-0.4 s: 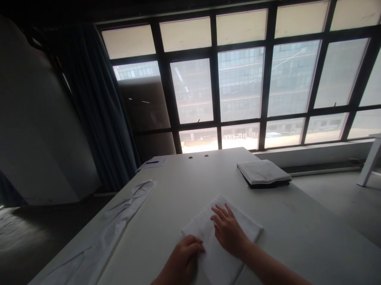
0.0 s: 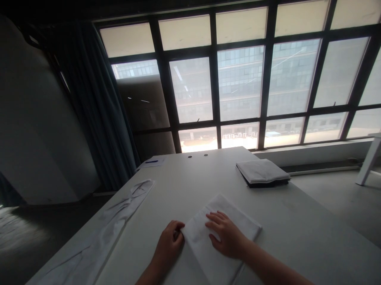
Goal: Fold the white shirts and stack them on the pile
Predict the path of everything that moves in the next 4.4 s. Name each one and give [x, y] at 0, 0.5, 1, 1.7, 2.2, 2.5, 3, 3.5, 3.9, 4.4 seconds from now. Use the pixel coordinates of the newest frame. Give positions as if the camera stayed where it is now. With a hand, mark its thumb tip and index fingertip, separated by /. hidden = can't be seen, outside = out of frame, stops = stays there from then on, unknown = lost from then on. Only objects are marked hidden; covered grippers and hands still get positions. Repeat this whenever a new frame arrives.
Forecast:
folded white shirt: [220, 236] [220, 236] [217, 236] [216, 234] [215, 236] [215, 237] [216, 235] [226, 249] [227, 247] [225, 245]
left hand: [182, 232]/[185, 229] [178, 232]/[182, 233] [178, 231]/[183, 230] [173, 232]/[181, 229] [210, 269]/[204, 225] [207, 269]/[205, 227] outside/[215, 237] outside/[222, 253] outside/[222, 252] [213, 271]/[222, 258]
right hand: [212, 239]/[204, 228] [209, 245]/[207, 242] [218, 211]/[227, 222] [210, 245]/[215, 253] [226, 205]/[231, 215] [227, 204]/[233, 213] [218, 221]/[222, 228] [215, 219]/[217, 203] [224, 207]/[226, 195] [213, 218]/[210, 208]

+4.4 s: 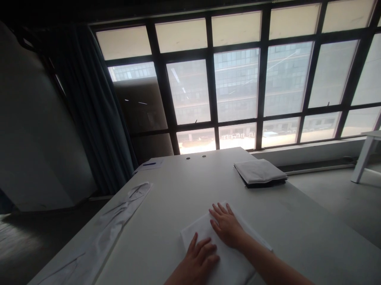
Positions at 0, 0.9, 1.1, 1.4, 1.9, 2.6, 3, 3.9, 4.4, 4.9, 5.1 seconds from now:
folded white shirt: [224, 247] [205, 210] [205, 209] [205, 209] [204, 210] [208, 208] [277, 225] [258, 169] [257, 168] [261, 162] [290, 183]
left hand: [212, 273]/[221, 260] [193, 242]/[197, 232] [192, 242]/[194, 235] [190, 239]/[194, 234] [196, 244]/[196, 230] [184, 234]/[184, 222] [188, 233]/[190, 224] [189, 235]/[192, 231] [188, 237]/[193, 236] [187, 240]/[193, 239] [188, 241]/[193, 239]
right hand: [212, 220]/[209, 210] [216, 238]/[210, 230] [218, 232]/[211, 228] [213, 236]/[206, 227] [218, 222]/[211, 219] [219, 209]/[213, 207] [269, 196]/[269, 199] [260, 183]/[258, 178] [264, 179]/[256, 171] [264, 158]/[265, 155] [276, 160]/[277, 159]

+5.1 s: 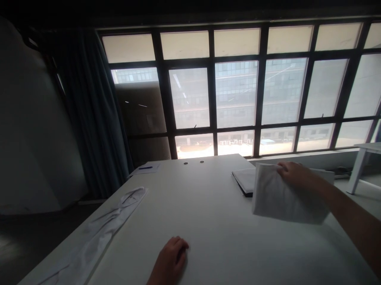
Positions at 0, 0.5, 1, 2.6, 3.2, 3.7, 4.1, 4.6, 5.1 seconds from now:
folded white shirt: [289, 194] [262, 161] [257, 175] stops
white long-sleeved shirt: [100, 237] [100, 237] [100, 237] [96, 245] [196, 240] [199, 248] [218, 254] [230, 247] [226, 249]
left hand: [182, 253]/[188, 251] [182, 253]/[188, 253] [183, 255]/[189, 254] [112, 246]/[98, 246] [179, 263]/[183, 249] [182, 263]/[188, 259] [177, 259]/[183, 240] [148, 250]/[147, 254] [178, 264]/[182, 253]
right hand: [274, 169]/[275, 168] [266, 164]/[266, 160] [258, 189]/[257, 184] [217, 234]/[220, 219] [216, 230]/[214, 233] [218, 236]/[214, 231] [240, 233]/[242, 226] [243, 202]/[242, 205] [230, 219]/[235, 220]

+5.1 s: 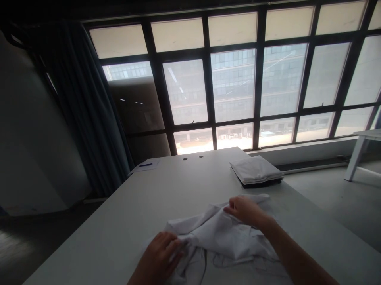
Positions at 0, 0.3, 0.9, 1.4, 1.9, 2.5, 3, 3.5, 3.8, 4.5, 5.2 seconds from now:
white long-sleeved shirt: [217, 239] [215, 240] [210, 232] [204, 237] [196, 234] [197, 244] [192, 237] [194, 249] [200, 254] [195, 247] [201, 254]
left hand: [179, 253]/[183, 244] [186, 263]/[191, 235] [149, 235]/[156, 226] [184, 253]/[190, 234] [175, 246]/[179, 234] [179, 259]/[182, 253] [178, 250]/[183, 229] [188, 279]/[188, 266] [193, 281]/[197, 263] [159, 239]/[157, 225] [171, 242]/[175, 237]
right hand: [228, 210]/[234, 211] [224, 243]/[215, 223] [240, 178]/[238, 178] [234, 243]/[218, 217] [230, 236]/[223, 239] [237, 182]/[239, 178] unknown

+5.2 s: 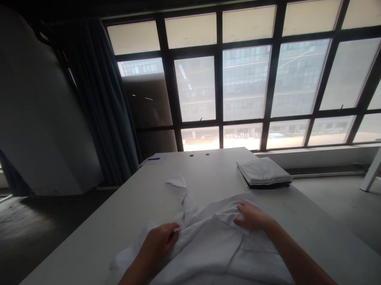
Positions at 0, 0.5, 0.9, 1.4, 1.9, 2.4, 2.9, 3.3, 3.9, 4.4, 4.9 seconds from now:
white long-sleeved shirt: [205, 245] [204, 243] [209, 233] [206, 229] [205, 215] [206, 208] [206, 213] [209, 212] [208, 214] [207, 221] [209, 243]
left hand: [178, 231]/[181, 227] [177, 230]/[175, 215] [175, 210]/[173, 203] [174, 245]/[175, 223] [181, 224]/[177, 207] [187, 225]/[187, 223] [177, 240]/[171, 249] [188, 239]/[187, 217] [186, 241]/[186, 219] [180, 256]/[180, 228] [177, 250]/[177, 235]
right hand: [236, 221]/[235, 208] [237, 225]/[231, 222] [247, 193]/[243, 193] [238, 255]/[233, 240] [230, 217]/[229, 204] [233, 210]/[234, 201] [234, 213]/[234, 201] [204, 280]/[198, 261] [224, 236]/[222, 218] [240, 245]/[236, 223] [242, 249]/[242, 245]

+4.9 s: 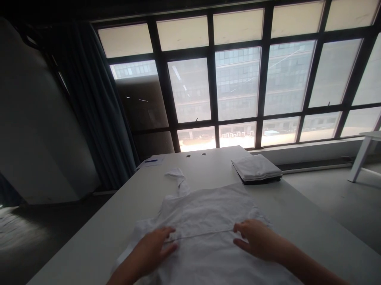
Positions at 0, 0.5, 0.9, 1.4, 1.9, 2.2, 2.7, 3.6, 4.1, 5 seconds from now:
white long-sleeved shirt: [205, 237] [202, 232] [203, 227] [200, 228] [196, 211] [195, 199] stops
left hand: [175, 246]/[176, 232] [183, 209]/[178, 199] [193, 221]/[191, 211] [162, 268]/[166, 242] [168, 232]/[167, 216] [170, 212]/[169, 204] [196, 236]/[193, 231] [192, 224]/[192, 220] [205, 252]/[199, 243] [186, 217]/[188, 217]
right hand: [236, 240]/[236, 237] [219, 203]/[220, 193] [208, 221]/[207, 207] [248, 228]/[245, 213] [229, 217]/[230, 203] [226, 201]/[226, 191] [227, 200]/[227, 201] [202, 227]/[203, 225] [204, 225]/[204, 224] [199, 246]/[197, 240]

